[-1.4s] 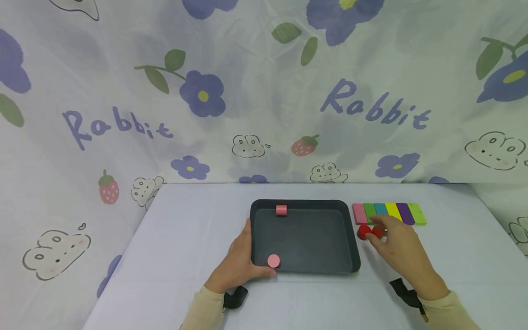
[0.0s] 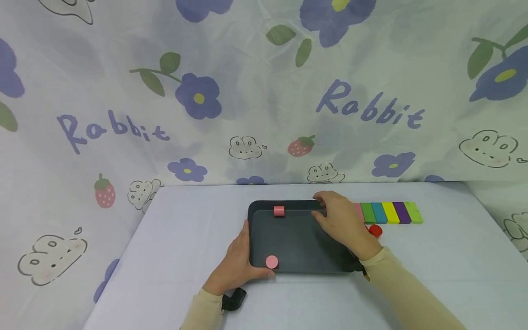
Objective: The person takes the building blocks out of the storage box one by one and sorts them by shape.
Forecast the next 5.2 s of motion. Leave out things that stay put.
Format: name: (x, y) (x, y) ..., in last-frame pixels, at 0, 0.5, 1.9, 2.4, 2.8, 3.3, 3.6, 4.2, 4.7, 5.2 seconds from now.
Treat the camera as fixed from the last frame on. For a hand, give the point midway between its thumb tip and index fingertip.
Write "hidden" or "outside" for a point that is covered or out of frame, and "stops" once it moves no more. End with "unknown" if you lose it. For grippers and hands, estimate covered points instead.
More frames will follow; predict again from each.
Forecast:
pink cylinder block: (279, 211) (279, 211) (277, 211) (276, 213) (276, 214) (277, 215) (279, 212) (286, 210) (291, 211) (301, 212)
right hand: (306, 207) (292, 204) (266, 210) (268, 214) (268, 217) (269, 218) (269, 215) (275, 212) (280, 215) (290, 216)

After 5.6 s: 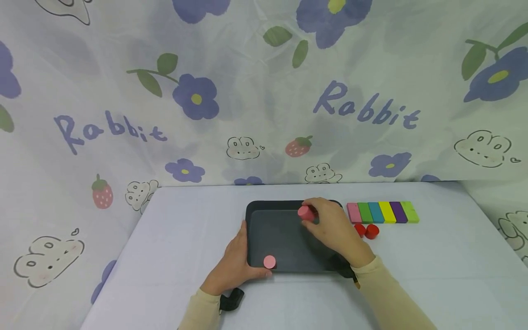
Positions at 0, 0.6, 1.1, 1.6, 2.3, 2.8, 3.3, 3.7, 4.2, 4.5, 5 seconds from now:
pink cylinder block: (305, 214) (317, 214) (329, 216) (343, 219) (365, 217) (384, 212) (390, 214) (391, 216) (390, 221) (389, 225) (385, 227)
right hand: (295, 217) (306, 218) (318, 221) (332, 223) (354, 220) (375, 216) (380, 215) (381, 219) (380, 225) (380, 228) (378, 232)

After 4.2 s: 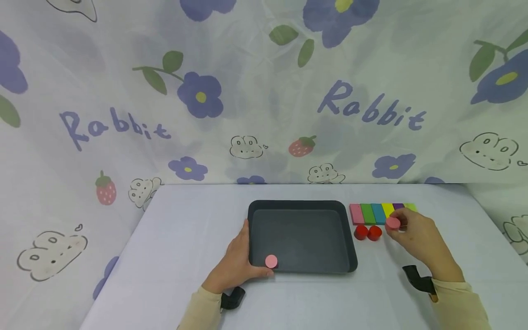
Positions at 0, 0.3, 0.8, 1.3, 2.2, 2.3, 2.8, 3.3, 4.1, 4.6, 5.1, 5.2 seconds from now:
right hand: (383, 227) (382, 230) (380, 234) (380, 235) (380, 230) (381, 229) (376, 224) (358, 224) (325, 232) (308, 237) (293, 240) (289, 240)

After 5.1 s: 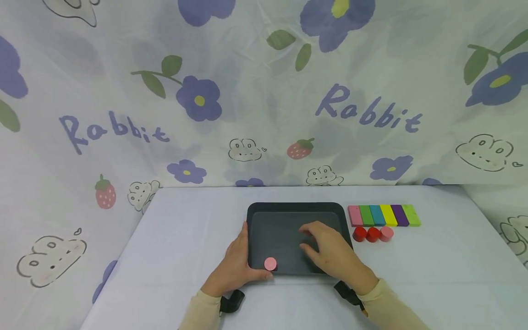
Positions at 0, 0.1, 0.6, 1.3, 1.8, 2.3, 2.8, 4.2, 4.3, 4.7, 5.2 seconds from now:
pink cylinder block: (271, 264) (271, 264) (271, 264) (271, 264) (271, 264) (269, 263) (273, 256) (292, 244) (295, 243) (302, 241) (320, 239)
right hand: (292, 242) (288, 243) (274, 246) (262, 258) (260, 260) (260, 264) (262, 260) (281, 249) (284, 248) (291, 247) (308, 245)

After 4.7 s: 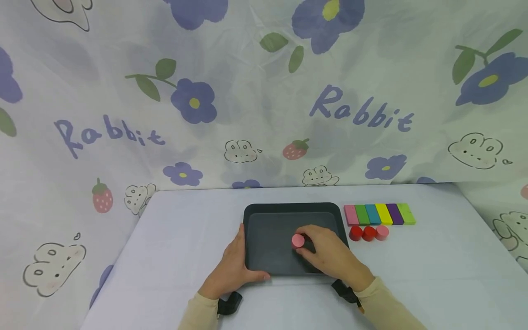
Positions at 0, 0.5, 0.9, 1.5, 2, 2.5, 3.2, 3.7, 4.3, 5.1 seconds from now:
pink cylinder block: (298, 241) (316, 239) (326, 239) (346, 237) (363, 233) (377, 232) (397, 227) (399, 225) (398, 228) (395, 231)
right hand: (288, 247) (304, 245) (317, 244) (337, 241) (353, 238) (370, 237) (388, 230) (392, 229) (391, 231) (389, 235)

